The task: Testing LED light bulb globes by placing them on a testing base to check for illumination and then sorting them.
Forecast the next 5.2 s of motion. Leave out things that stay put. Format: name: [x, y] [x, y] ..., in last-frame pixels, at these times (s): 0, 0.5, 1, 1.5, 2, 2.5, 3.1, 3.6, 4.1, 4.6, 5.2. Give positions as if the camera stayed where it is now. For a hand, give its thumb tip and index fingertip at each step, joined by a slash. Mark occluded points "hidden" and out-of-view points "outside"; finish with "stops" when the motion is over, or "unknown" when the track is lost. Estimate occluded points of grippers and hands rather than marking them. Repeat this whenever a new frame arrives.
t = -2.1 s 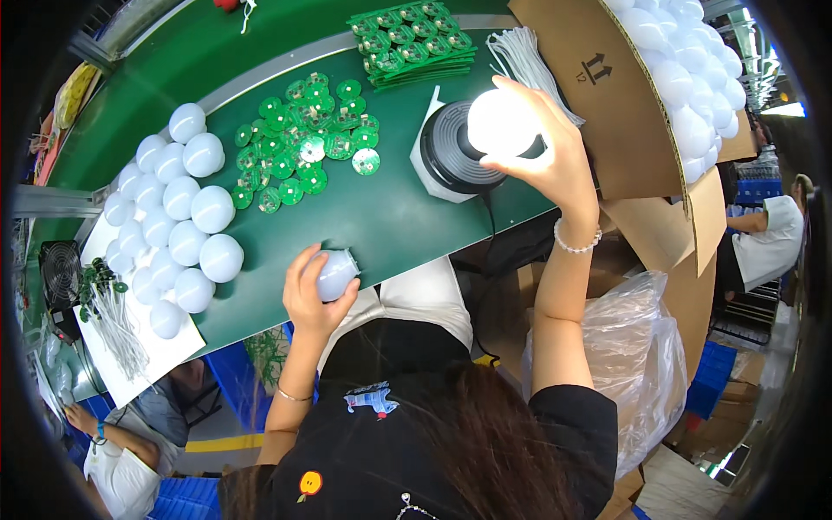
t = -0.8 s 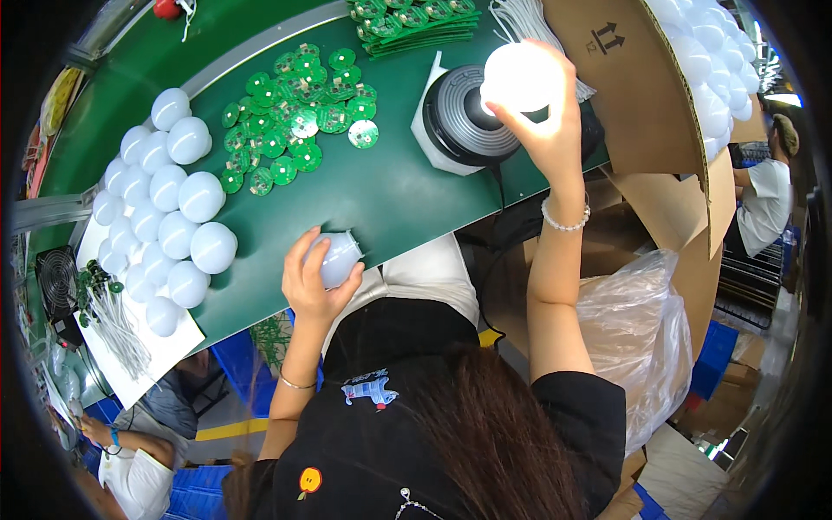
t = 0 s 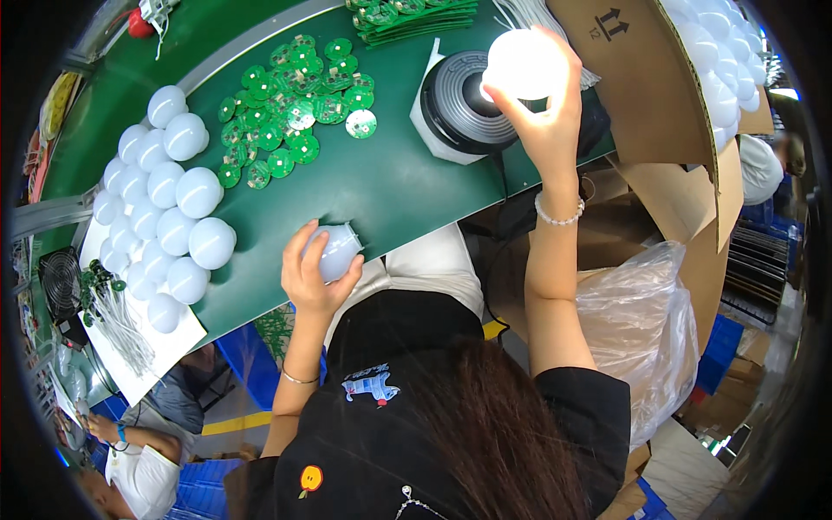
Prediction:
white bulb globe: [524, 64] [504, 61] [534, 79] [507, 61] [526, 91] [515, 62] [496, 70] [524, 69] [265, 130] [126, 294] [124, 286]
white bulb globe: [335, 252] [336, 252] [336, 252] [336, 251] [339, 252] [336, 251] [335, 249] [338, 248] [359, 230] [364, 231] [370, 233]
right hand: [482, 91]/[538, 33] [463, 88]/[530, 36] [499, 107]/[558, 53] [465, 83]/[546, 37] [504, 120]/[552, 65] [473, 83]/[520, 38] [466, 95]/[512, 51] [466, 81]/[557, 56] [280, 169]/[259, 79] [142, 286]/[120, 282] [181, 315]/[147, 310]

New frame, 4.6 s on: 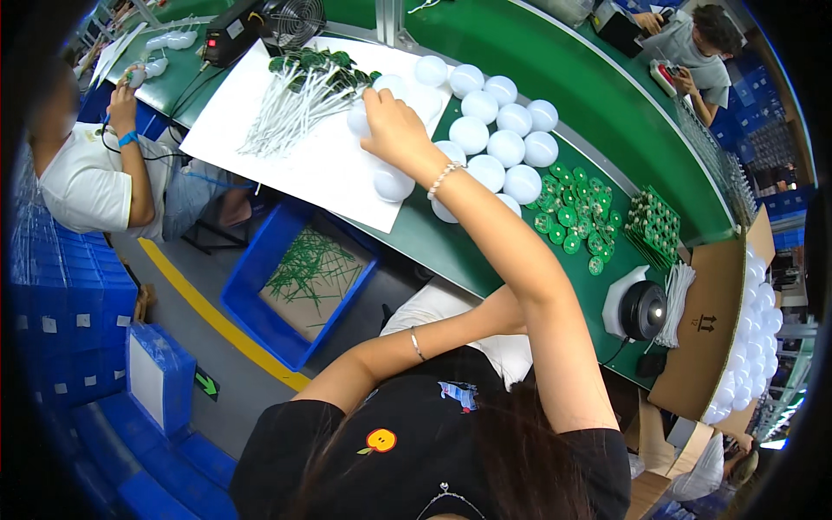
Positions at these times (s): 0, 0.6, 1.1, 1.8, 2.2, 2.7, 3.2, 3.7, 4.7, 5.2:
white bulb globe: [543, 311] [542, 315] [564, 319] [668, 310] [669, 315] [669, 305] [664, 316] [670, 313] [669, 318] [670, 309]
left hand: [550, 323]/[556, 299] [546, 324]/[556, 292] [548, 339]/[580, 307] [545, 328]/[565, 294] [544, 333]/[566, 296] [545, 335]/[566, 297] [542, 332]/[567, 295] [542, 332]/[567, 296] [542, 330]/[563, 301] [544, 331]/[562, 302]
right hand: [369, 134]/[368, 105] [410, 202]/[410, 163] [545, 336]/[577, 296] [654, 315]/[686, 298] [649, 322]/[677, 314] [647, 303]/[682, 296] [644, 321]/[682, 321] [648, 309]/[677, 306] [646, 313]/[679, 313] [650, 302]/[687, 307]

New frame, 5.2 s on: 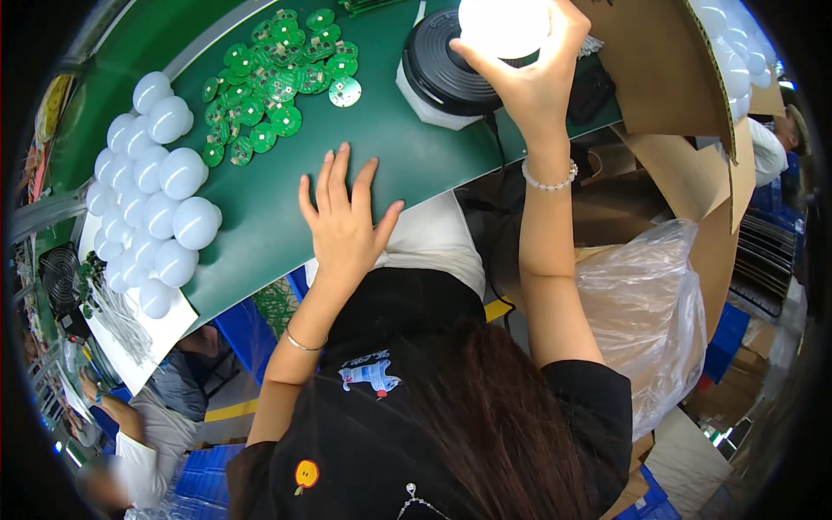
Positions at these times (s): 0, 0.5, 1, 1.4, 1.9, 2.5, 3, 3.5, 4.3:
white bulb globe: [504, 19] [523, 48] [504, 13] [518, 40] [493, 11] [514, 45] [523, 24] [510, 43] [538, 25]
right hand: [459, 45]/outside [500, 78]/[550, 20] [457, 40]/outside [504, 76]/[554, 22] [456, 39]/outside [494, 80]/[542, 31] [473, 48]/outside [481, 76]/[532, 28] [452, 52]/[552, 18]

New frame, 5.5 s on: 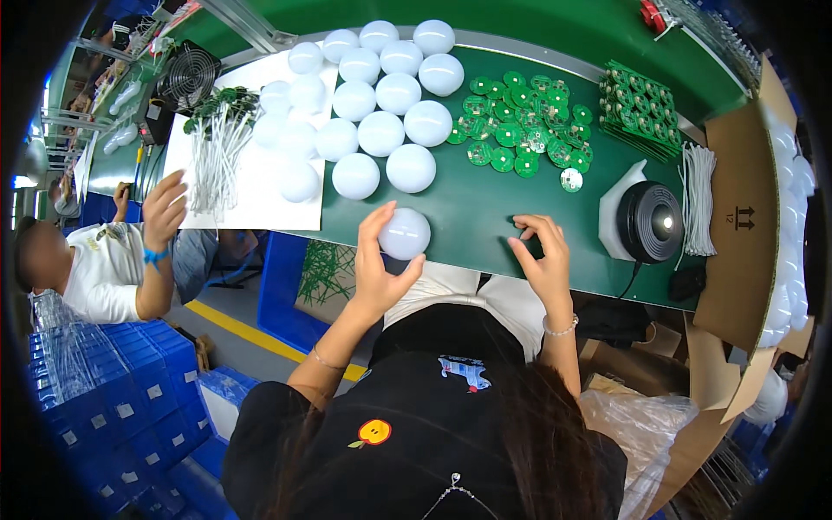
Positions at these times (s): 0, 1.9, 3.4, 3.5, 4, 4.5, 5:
white bulb globe: [404, 233] [194, 103] hidden hidden hidden hidden hidden
white bulb globe: [355, 175] [355, 175] [309, 190] [301, 188] [299, 180] stops
white bulb globe: [411, 168] [411, 168] [411, 168] [411, 168] [411, 168] [373, 179] [343, 178]
left hand: [418, 253]/[389, 211] [253, 175]/[227, 167] [331, 199]/[289, 182] [323, 196]/[282, 178] [362, 195]/[304, 177] [390, 192]/[367, 157] [425, 186]/[406, 146]

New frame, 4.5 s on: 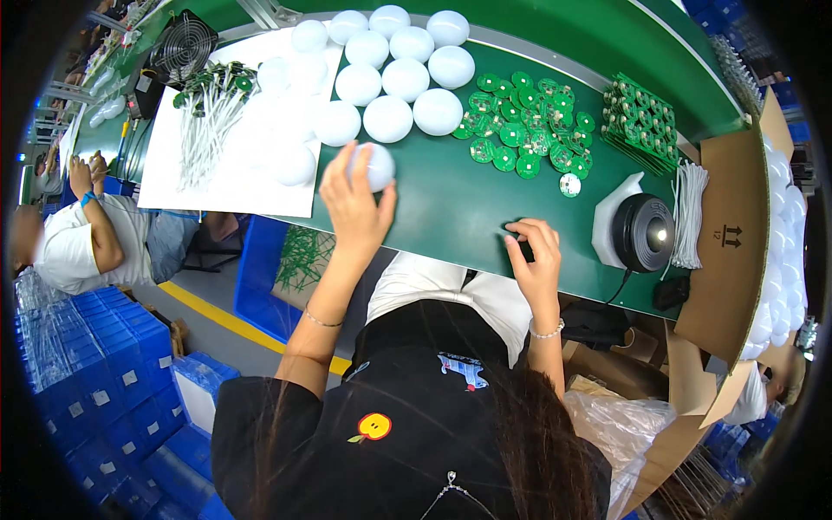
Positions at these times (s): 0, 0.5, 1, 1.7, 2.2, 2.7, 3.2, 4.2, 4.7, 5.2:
white bulb globe: [372, 168] [343, 164] stops
white bulb globe: hidden hidden hidden hidden hidden hidden hidden hidden [600, 430] [535, 242]
white bulb globe: hidden hidden hidden hidden hidden hidden hidden hidden [625, 436] [503, 232]
white bulb globe: hidden hidden hidden hidden hidden hidden hidden hidden [627, 392] [492, 189]
left hand: [386, 182]/[368, 144] [424, 178]/[410, 136] [456, 174]/[451, 121] [518, 320]/[523, 317] [516, 322]/[513, 321] [519, 321]/[517, 322] [524, 323]/[519, 324] [522, 336]/[520, 331] [566, 434]/[637, 397] [510, 258]/[517, 209]
right hand: [505, 239]/[511, 229] [502, 239]/[509, 229] [527, 300]/[536, 294] [580, 452]/[577, 457] [591, 443]/[588, 446] [595, 443]/[592, 445] [607, 444]/[600, 442] [620, 475]/[613, 457] [617, 464]/[620, 392] [502, 258]/[540, 204]

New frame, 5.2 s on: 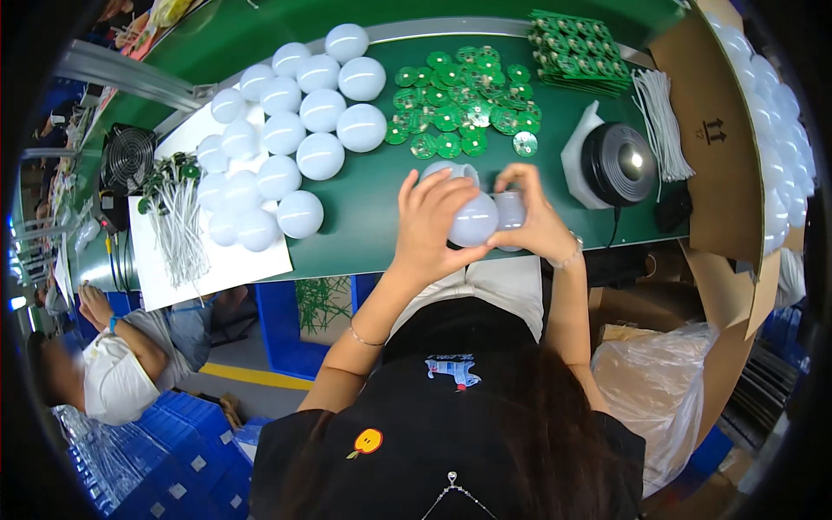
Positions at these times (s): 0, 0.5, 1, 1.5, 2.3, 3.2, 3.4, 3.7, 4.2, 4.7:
white bulb globe: [508, 216] [520, 205] [559, 210] [658, 158] [659, 150] [660, 155] [657, 154] [654, 152] [654, 156] [650, 149]
white bulb globe: [472, 218] [456, 230] [445, 223] [454, 218] [474, 228] stops
white bulb globe: [446, 181] [416, 190] [418, 183] [430, 178] [438, 182] stops
left hand: [488, 241]/[475, 193] [472, 252]/[464, 206] [465, 255]/[450, 195] [471, 248]/[460, 187] [490, 253]/[478, 202] stops
right hand: [480, 245]/[501, 176] [485, 219]/[521, 181] [534, 235]/[572, 185] [652, 180]/[671, 137] [639, 177]/[669, 139] [645, 159]/[668, 130] [652, 151]/[664, 127] [672, 154]/[677, 133] [656, 140]/[671, 119] [666, 162]/[673, 139]

